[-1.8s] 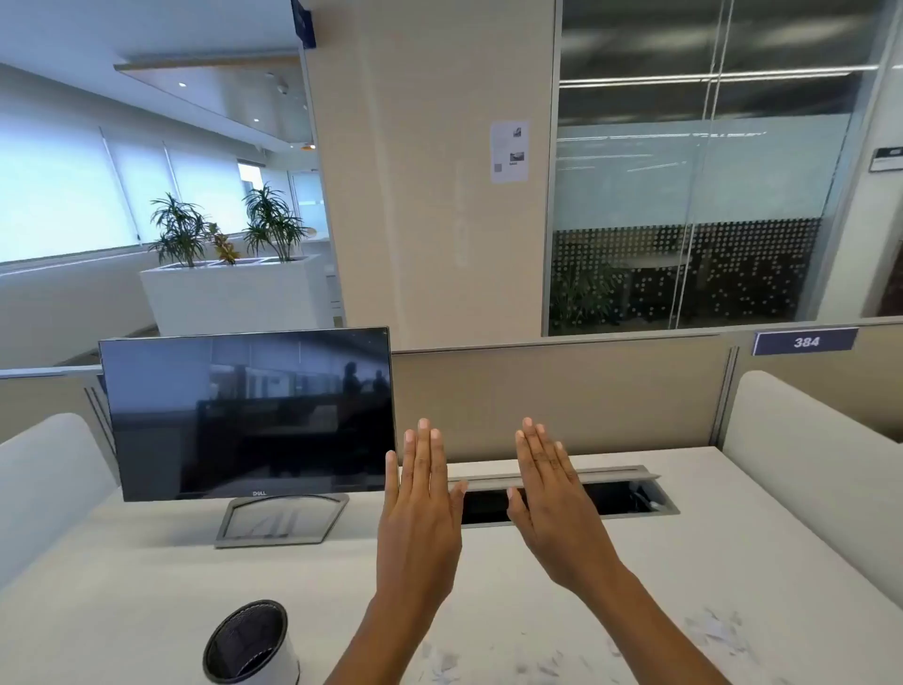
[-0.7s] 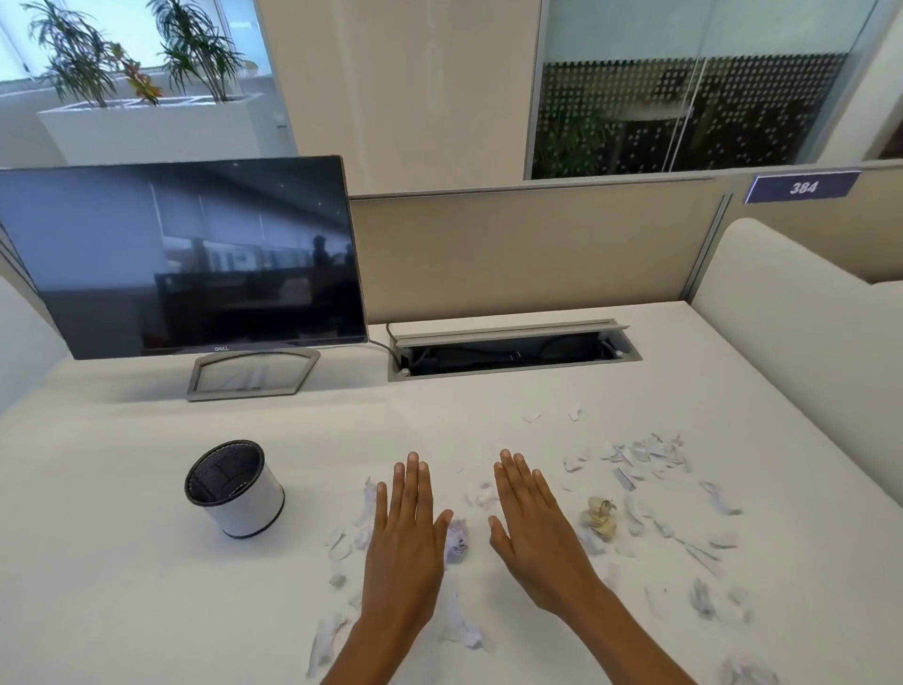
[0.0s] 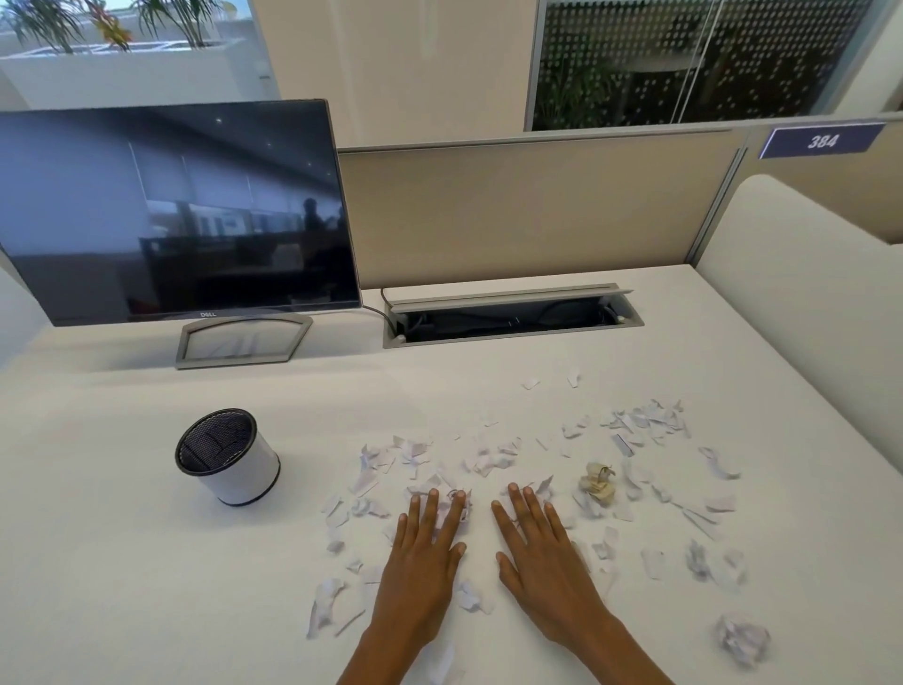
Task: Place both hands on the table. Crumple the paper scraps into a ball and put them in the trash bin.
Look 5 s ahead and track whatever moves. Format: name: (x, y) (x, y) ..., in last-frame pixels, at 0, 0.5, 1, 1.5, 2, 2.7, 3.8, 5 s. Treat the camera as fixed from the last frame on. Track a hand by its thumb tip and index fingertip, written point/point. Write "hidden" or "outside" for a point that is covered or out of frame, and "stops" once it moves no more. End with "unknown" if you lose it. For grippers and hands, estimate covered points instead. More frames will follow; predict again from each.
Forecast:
crumpled white paper ball: (451, 508) (451, 508) (451, 504) (438, 498) (445, 508) (459, 492) (244, 410) hidden
crumpled yellowish paper ball: (598, 483) (598, 483) (609, 476) (619, 470) (588, 495) (531, 499) (474, 480) hidden
left hand: (459, 533)/(450, 485) (457, 511)/(455, 482) (464, 501)/(457, 488) (425, 487)/(451, 482) (441, 468)/(458, 457) (462, 465)/(460, 464) (254, 405)/(268, 388) (265, 464)/(260, 437)
right hand: (506, 540)/(504, 525) (494, 535)/(493, 488) (602, 485)/(589, 468) (624, 457)/(610, 450) (583, 446)/(561, 459) (525, 482)/(533, 469) (464, 480)/(462, 453) (460, 559)/(442, 540)

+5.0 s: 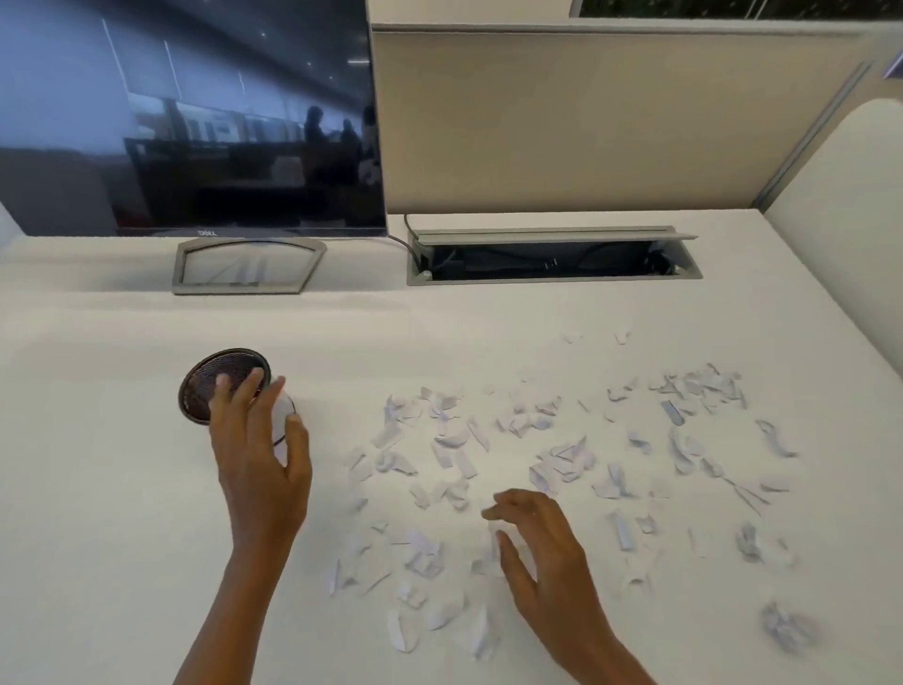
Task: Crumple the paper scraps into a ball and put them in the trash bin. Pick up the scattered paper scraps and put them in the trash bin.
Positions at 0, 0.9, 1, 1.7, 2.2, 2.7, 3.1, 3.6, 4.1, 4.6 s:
crumpled white paper ball: (787, 627) (726, 574) (707, 561) (579, 465) (253, 356) (241, 386) (241, 386) (241, 386) hidden hidden
bunch of torn white paper scraps: (418, 410) (418, 410) (418, 410) (418, 410) (418, 410) (418, 410) (398, 421) (386, 413) (229, 369) (230, 398)
left hand: (285, 418)/(277, 386) (532, 680)/(491, 557) (517, 669)/(472, 552) (490, 550)/(458, 482) (456, 539)/(399, 478) (419, 518)/(415, 489) (330, 458)/(283, 450) (360, 449)/(366, 448) (185, 390)/(191, 369) (263, 474)/(271, 444)
right hand: (503, 532)/(484, 512) (711, 540)/(695, 528) (696, 508)/(673, 526) (565, 405)/(556, 441) (254, 377)/(231, 341) (372, 377)/(368, 357) (399, 437)/(389, 400) (388, 417)/(382, 415) (237, 368)/(226, 356) (354, 375)/(338, 367)

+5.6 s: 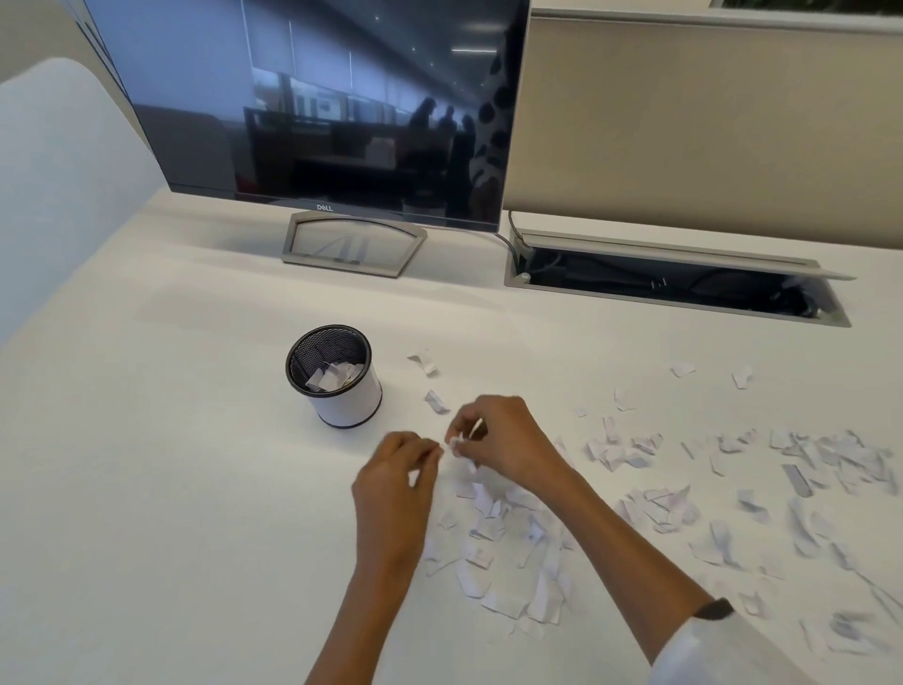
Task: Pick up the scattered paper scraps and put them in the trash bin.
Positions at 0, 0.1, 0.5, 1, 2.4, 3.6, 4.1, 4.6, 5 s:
small white bin with black mesh rim: (334, 376) (334, 376) (334, 376) (334, 376) (336, 373) (677, 512) (742, 558) (765, 581) (771, 589)
bunch of torn white paper scraps: (457, 443) (436, 416) (342, 344) (334, 374) hidden hidden hidden hidden hidden
bunch of torn white paper scraps: (844, 455) (844, 455) (844, 455) (844, 455) (844, 455) (838, 452) (841, 456) (821, 537) (732, 576)
left hand: (434, 453)/(440, 454) (399, 421)/(402, 420) (305, 360)/(315, 344) (429, 495)/(416, 453) (381, 395)/(286, 327) (707, 589)/(685, 466) (792, 646)/(734, 494) (822, 681)/(745, 515) outside/(756, 519)
right hand: (457, 446)/(449, 442) (430, 417)/(425, 413) (347, 353)/(341, 337) (438, 395)/(421, 364) (487, 441)/(468, 441) (873, 463)/(857, 435) (876, 471)/(859, 455) (847, 559)/(871, 552) (873, 545)/(882, 513)

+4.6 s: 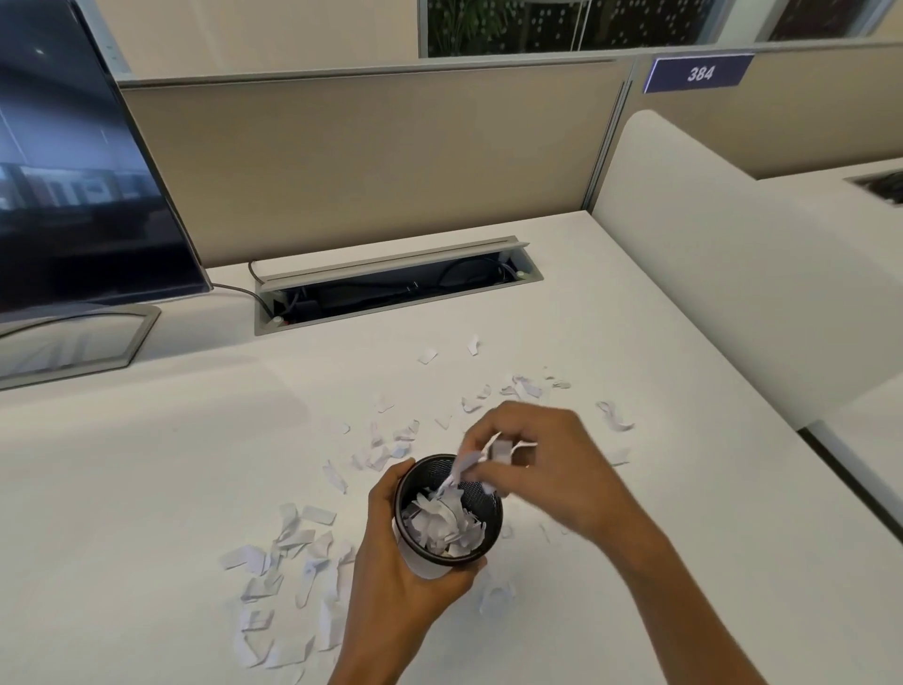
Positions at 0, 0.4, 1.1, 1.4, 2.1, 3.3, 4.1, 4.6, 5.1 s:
small white bin with black mesh rim: (447, 514) (448, 518) (443, 511) (443, 512) (433, 512) (415, 510) (399, 510) stops
bunch of torn white paper scraps: (477, 459) (449, 522) hidden hidden hidden hidden hidden hidden hidden
left hand: (489, 573)/(422, 467) (490, 579)/(425, 467) (484, 578)/(419, 467) (482, 576)/(418, 467) (472, 579)/(406, 469) (449, 572)/(387, 475) (433, 570)/(365, 469) stops
right hand: (463, 472)/(461, 461) (487, 451)/(481, 425) (589, 465)/(584, 454) (574, 455)/(569, 447) (525, 485)/(527, 456) (431, 470)/(431, 459) (531, 405)/(517, 375) (518, 408)/(515, 400) (418, 489)/(407, 473)

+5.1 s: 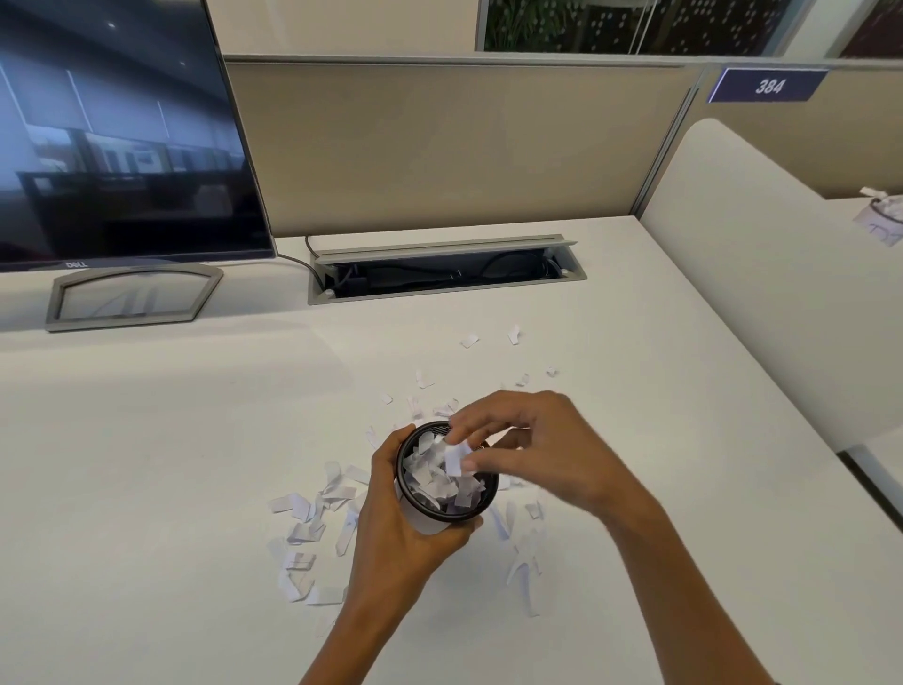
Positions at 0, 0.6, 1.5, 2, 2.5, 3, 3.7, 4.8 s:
small white bin with black mesh rim: (444, 477) (438, 475) (438, 476) (431, 469) (423, 470) (431, 474) (426, 471) (420, 474)
left hand: (479, 528)/(423, 433) (476, 530)/(413, 430) (475, 530)/(413, 435) (467, 521)/(405, 429) (461, 523)/(400, 432) (468, 524)/(404, 433) (464, 523)/(401, 433) (473, 514)/(406, 429)
right hand: (473, 452)/(465, 435) (536, 450)/(545, 433) (507, 385)/(511, 365) (481, 399)/(497, 380) (494, 379)/(493, 372) (481, 389)/(473, 376) (519, 443)/(516, 435) (387, 551)/(421, 498)

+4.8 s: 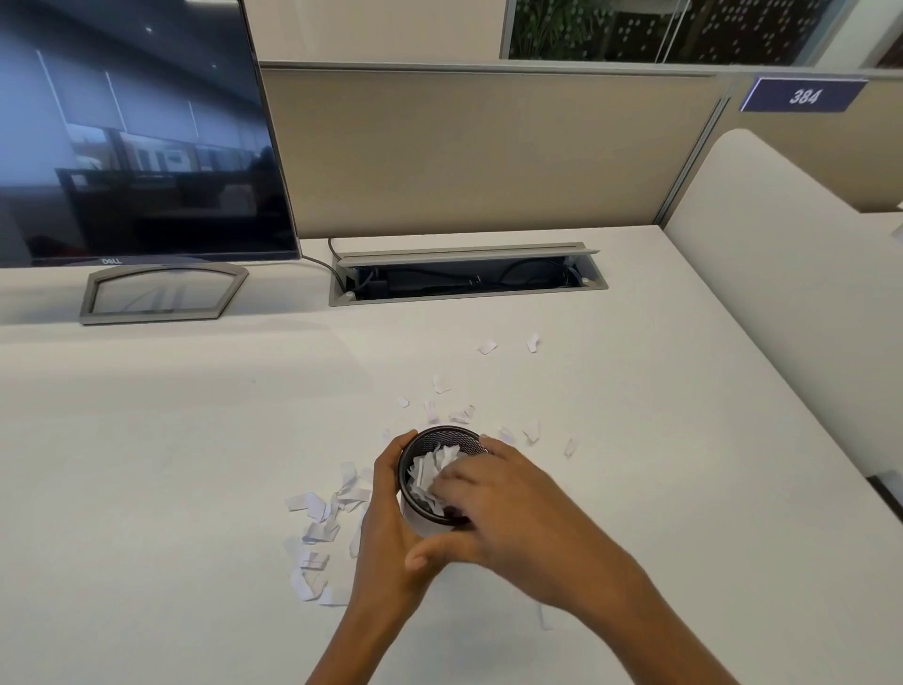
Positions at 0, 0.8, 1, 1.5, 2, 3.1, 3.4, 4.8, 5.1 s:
small white bin with black mesh rim: (437, 480) (442, 475) (447, 479) (453, 480) (452, 488) (411, 482) (404, 484) (386, 498) (399, 521)
left hand: (489, 524)/(424, 434) (479, 530)/(418, 436) (483, 533)/(422, 437) (491, 538)/(429, 436) (493, 538)/(432, 437) (449, 532)/(386, 434) (443, 534)/(379, 436) (424, 518)/(357, 443) (439, 530)/(371, 454)
right hand: (405, 557)/(437, 505) (512, 510)/(544, 470) (505, 498)/(518, 477) (506, 432)/(501, 420) (457, 469)/(447, 455) (493, 594)/(519, 508) (479, 545)/(487, 536) (466, 508)/(469, 473) (489, 479)/(487, 470)

